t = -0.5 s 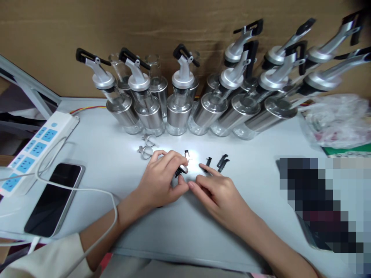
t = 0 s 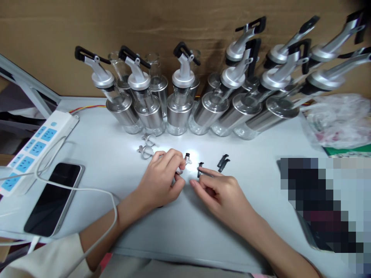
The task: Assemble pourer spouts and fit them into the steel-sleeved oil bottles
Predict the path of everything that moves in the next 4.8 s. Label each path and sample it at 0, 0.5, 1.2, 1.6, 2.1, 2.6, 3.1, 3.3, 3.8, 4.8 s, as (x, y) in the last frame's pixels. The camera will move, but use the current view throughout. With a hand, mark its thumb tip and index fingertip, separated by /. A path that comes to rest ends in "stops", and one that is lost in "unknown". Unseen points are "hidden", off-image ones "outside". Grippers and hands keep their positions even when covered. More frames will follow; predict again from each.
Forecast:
silver pourer spout with black stopper: (181, 167) (179, 165) (191, 174) (190, 175) (189, 173) (189, 173) (187, 174) (187, 174) (187, 175) (188, 180)
black flip lever: (200, 169) (201, 172) (202, 169) (206, 164) (200, 165) (201, 160) (199, 161) (198, 161) (197, 162) (200, 170)
left hand: (174, 173)/(182, 172) (173, 173)/(186, 159) (178, 185)/(204, 165) (181, 185)/(204, 162) (181, 183)/(203, 157) (182, 183)/(200, 163) (183, 183)/(200, 154) (185, 184)/(196, 146) (184, 184)/(201, 151) (182, 191)/(200, 162)
right hand: (195, 181)/(211, 202) (204, 176)/(207, 181) (206, 176)/(203, 176) (210, 173)/(206, 167) (206, 179)/(201, 179) (210, 175)/(204, 171) (205, 180)/(199, 182) (205, 180)/(197, 183) (205, 180)/(198, 184) (208, 176)/(204, 169)

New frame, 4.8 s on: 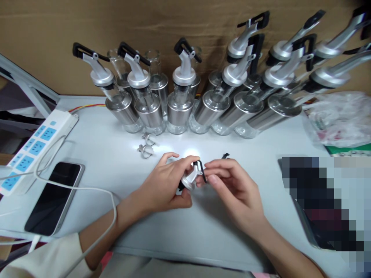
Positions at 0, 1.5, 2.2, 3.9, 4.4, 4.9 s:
silver pourer spout with black stopper: (189, 179) (199, 193) (192, 189) hidden (248, 124) (268, 107)
black flip lever: (201, 169) (210, 185) (204, 177) hidden hidden (300, 71)
steel-sleeved glass oil bottle: (195, 80) (195, 80) (195, 80) (213, 149) (202, 191) (207, 193)
left hand: (183, 190)/(201, 161) (186, 199)/(214, 169) (186, 192)/(207, 169) (180, 226)/(193, 155) (205, 247)/(215, 203) (216, 259)/(217, 219)
right hand: (208, 175)/(205, 169) (200, 180)/(203, 187) (203, 183)/(194, 184) unknown

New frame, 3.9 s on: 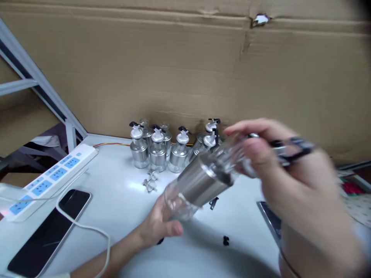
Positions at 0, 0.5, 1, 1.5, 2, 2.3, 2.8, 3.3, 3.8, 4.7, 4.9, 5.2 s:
silver pourer spout with black stopper: (253, 158) (213, 171) (223, 163) (205, 157) (193, 147) (189, 147) (191, 154) (186, 155) (192, 153) (189, 124) stops
black flip lever: (296, 149) (254, 150) (231, 150) (211, 144) (198, 136) (192, 136) (194, 142) (188, 143) (196, 142) (190, 117) stops
steel-sleeved glass oil bottle: (200, 181) (195, 212) (199, 220) (193, 217) (185, 203) (185, 201) (184, 206) (187, 208) (185, 169) (191, 141) stops
left hand: (182, 231)/(190, 188) (199, 261)/(206, 233) (206, 263)/(209, 249) (195, 258)/(205, 238) (185, 237)/(198, 229) (185, 233)/(197, 228) (188, 236)/(197, 232) (197, 238)/(203, 230) (171, 197)/(170, 174) (200, 245)/(197, 232) (195, 240)/(190, 233) (190, 229)/(183, 232)
right hand: (239, 156)/(219, 153) (201, 152)/(189, 162) (226, 129)/(229, 153) (218, 138)/(207, 140) (182, 170)/(192, 141) (176, 171)/(188, 142) (182, 170)/(191, 155) (180, 174)/(189, 159) (189, 163)/(195, 139) (168, 173)/(158, 171) (154, 187)/(145, 185) (157, 186)/(151, 188)

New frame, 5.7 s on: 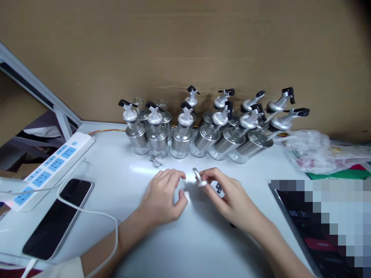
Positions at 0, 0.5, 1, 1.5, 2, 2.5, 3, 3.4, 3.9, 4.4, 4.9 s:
silver pourer spout body: (199, 179) (202, 181) (204, 185) (196, 180) (192, 179) (195, 181) (196, 182) (199, 186) (204, 194) stops
small black spout tip cap: (234, 221) (234, 221) (234, 221) (234, 221) (234, 221) (231, 220) (216, 200) (212, 182) stops
left hand: (179, 190)/(185, 183) (173, 187)/(182, 182) (199, 203)/(199, 190) (190, 194)/(197, 187) (188, 188)/(193, 181) (189, 191)/(195, 183) (191, 192)/(196, 184) (193, 196)/(199, 189) (198, 204)/(205, 197) stops
right hand: (207, 183)/(203, 183) (211, 186)/(206, 186) (209, 190)/(209, 194) (208, 196)/(196, 185) (230, 197)/(227, 203) (235, 220)/(231, 224) (216, 201)/(216, 204) (212, 185)/(216, 188) (213, 181)/(210, 179) (214, 183)/(208, 178) (214, 184)/(211, 180)

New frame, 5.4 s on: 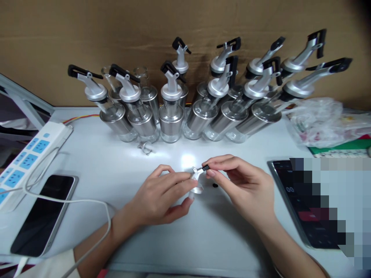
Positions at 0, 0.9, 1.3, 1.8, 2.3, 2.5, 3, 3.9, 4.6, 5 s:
silver pourer spout body: (197, 181) (195, 180) (193, 179) (192, 179) (191, 175) (191, 174) (209, 172) (199, 165) (198, 168) (199, 172)
black ribbed rubber stopper: (174, 183) (174, 183) (174, 183) (174, 183) (174, 183) (174, 183) (176, 181) (188, 172) (188, 175) (188, 181)
left hand: (188, 195)/(197, 186) (185, 195)/(197, 184) (183, 193)/(196, 182) (181, 193)/(194, 180) (179, 189)/(195, 175) (178, 186)/(194, 173) (174, 181)/(187, 168) (178, 183)/(185, 168) (180, 182)/(186, 169) (177, 186)/(188, 172)
right hand: (208, 171)/(209, 172) (206, 171)/(210, 173) (204, 172)/(206, 173) (203, 170)/(200, 171) (203, 170)/(199, 169) (203, 170)/(199, 168) (216, 158)/(212, 159) (208, 160)/(207, 159) (209, 162)/(206, 162) (210, 162)/(207, 162)

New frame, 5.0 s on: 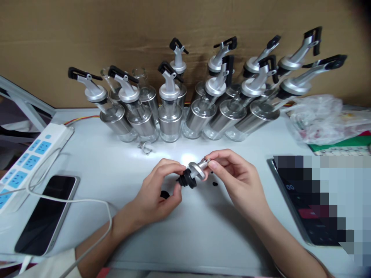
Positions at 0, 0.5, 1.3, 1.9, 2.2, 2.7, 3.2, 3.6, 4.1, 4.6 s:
silver pourer spout body: (198, 170) (198, 166) (198, 175) (197, 179) (197, 179) (197, 180) (195, 181) stops
black ribbed rubber stopper: (187, 179) (187, 174) (191, 185) (191, 188) (192, 189) (193, 191) (190, 192) stops
left hand: (177, 184)/(186, 171) (178, 180)/(183, 163) (183, 191)/(202, 170) (185, 193)/(200, 176) (185, 195)/(200, 177) (185, 193)/(199, 179) (184, 194)/(194, 181) (184, 195)/(192, 180) (183, 192)/(191, 181) (185, 194)/(191, 183)
right hand: (208, 161)/(206, 161) (209, 160)/(207, 160) (203, 164)/(196, 162) (201, 167)/(196, 167) (201, 166)/(197, 167) (201, 166)/(197, 168) (198, 169)/(196, 172) (197, 170)/(196, 173) stops

